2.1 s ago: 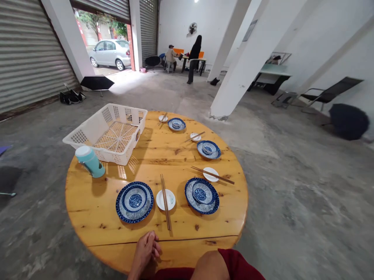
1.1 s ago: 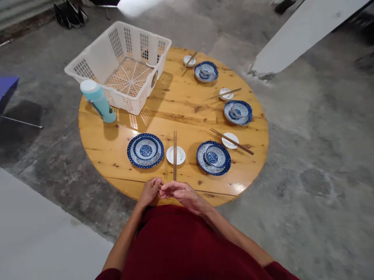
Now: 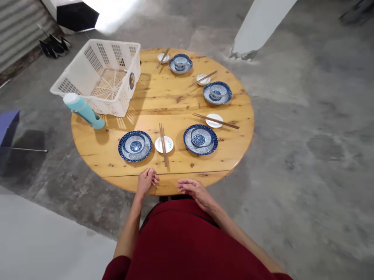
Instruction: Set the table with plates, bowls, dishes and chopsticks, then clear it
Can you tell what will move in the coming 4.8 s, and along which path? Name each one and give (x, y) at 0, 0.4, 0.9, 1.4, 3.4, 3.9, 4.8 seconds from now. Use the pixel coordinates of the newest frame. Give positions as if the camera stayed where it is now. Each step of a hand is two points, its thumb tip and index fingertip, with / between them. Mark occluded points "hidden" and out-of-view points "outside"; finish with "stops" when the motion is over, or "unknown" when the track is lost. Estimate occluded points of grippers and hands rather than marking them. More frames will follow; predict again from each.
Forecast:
pair of brown wooden chopsticks: (163, 145) (163, 145) (164, 143) (168, 126) (220, 98) (261, 75) (229, 66)
pair of brown wooden chopsticks: (217, 121) (217, 121) (217, 121) (217, 121) (223, 104) (258, 75) (228, 70)
left hand: (154, 168)/(155, 173) (158, 167)/(159, 173) (164, 144)/(160, 145) (171, 134)/(165, 137) (229, 103)/(225, 109) (265, 67)/(253, 79) (233, 57)/(231, 68)
right hand: (181, 185)/(179, 182) (191, 207)/(188, 202) (220, 200)/(214, 195) (284, 200)/(273, 197) (321, 114)/(315, 120) (278, 80)/(268, 87) (213, 76)/(212, 79)

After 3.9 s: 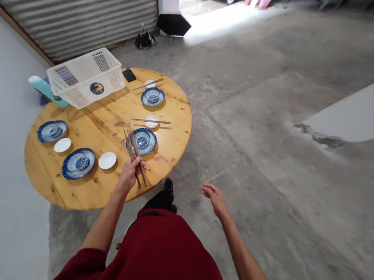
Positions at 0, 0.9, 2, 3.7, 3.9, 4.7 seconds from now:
pair of brown wooden chopsticks: (133, 160) (148, 130) (206, 98) (172, 90) (170, 79) (164, 81)
pair of brown wooden chopsticks: (138, 159) (146, 133) hidden hidden hidden hidden
pair of brown wooden chopsticks: (148, 84) (148, 84) (148, 84) (148, 84) (148, 84) (150, 93)
left hand: (143, 157)/(141, 160) (153, 126)/(158, 134) (220, 89)/(218, 101) unknown
right hand: (204, 187)/(203, 185) (166, 130)/(168, 132) (213, 122)/(210, 128) (167, 84)/(166, 92) (165, 80)/(164, 88) (162, 87)/(164, 89)

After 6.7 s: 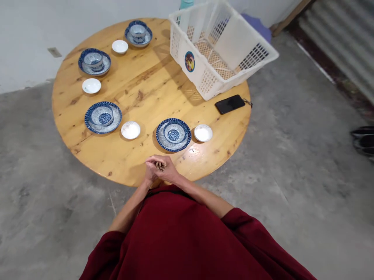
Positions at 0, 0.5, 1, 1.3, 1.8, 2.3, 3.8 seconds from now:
pair of brown wooden chopsticks: (158, 166) (162, 158) (174, 147) (216, 149) (312, 150) (290, 131) (230, 58)
left hand: (165, 158)/(158, 165) (169, 154)/(168, 157) (175, 160)/(166, 163) (208, 170)/(197, 172) (302, 178)/(268, 177) (285, 158)/(265, 160) (225, 136)/(224, 140)
right hand: (147, 164)/(147, 166) (152, 157)/(152, 160) (160, 144)/(160, 149) (212, 135)/(201, 140) (302, 155)/(276, 156) (284, 136)/(267, 146) (224, 71)/(227, 71)

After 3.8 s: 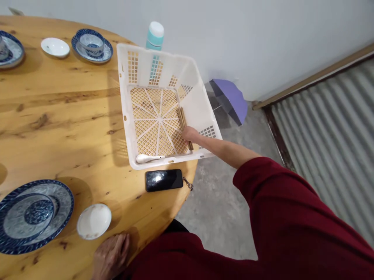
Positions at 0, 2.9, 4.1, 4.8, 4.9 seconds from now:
left hand: (126, 239)/(126, 241) (130, 243)/(128, 252) outside outside outside

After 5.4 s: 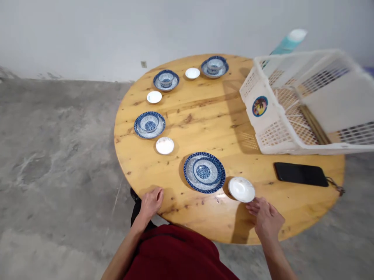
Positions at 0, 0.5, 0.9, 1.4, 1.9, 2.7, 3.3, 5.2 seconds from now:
blue and white patterned bowl: (214, 65) (214, 65) (214, 65) (214, 65) (214, 65) (214, 65) (214, 65) (169, 95)
left hand: (161, 192)/(163, 193) (106, 178)/(110, 179) (93, 162)/(99, 164) (98, 118)/(103, 123) (111, 101)/(115, 106) (127, 73)/(128, 79) (175, 48)/(174, 53) (169, 70)/(176, 74)
right hand: (258, 197)/(254, 200) (160, 173)/(161, 174) (164, 168)/(165, 174) (168, 167)/(165, 172) (153, 148)/(155, 153) (135, 101)/(137, 108) (142, 81)/(142, 88) (165, 83)/(169, 90)

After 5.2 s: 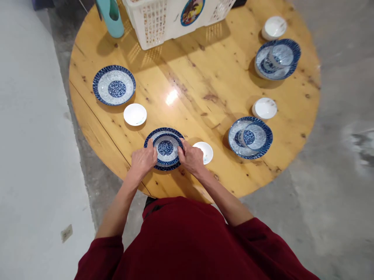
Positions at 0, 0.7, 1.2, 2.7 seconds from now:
blue and white patterned bowl: (165, 147) (170, 150) (206, 177) (250, 132)
blue and white patterned bowl: (165, 149) (172, 153) (215, 185) (273, 133)
left hand: (155, 149)/(150, 140) (163, 150)/(164, 147) (207, 182)/(204, 177) (260, 135)/(247, 130)
right hand: (178, 147)/(180, 140) (186, 154)/(183, 157) (231, 187)/(225, 189) (294, 128)/(293, 134)

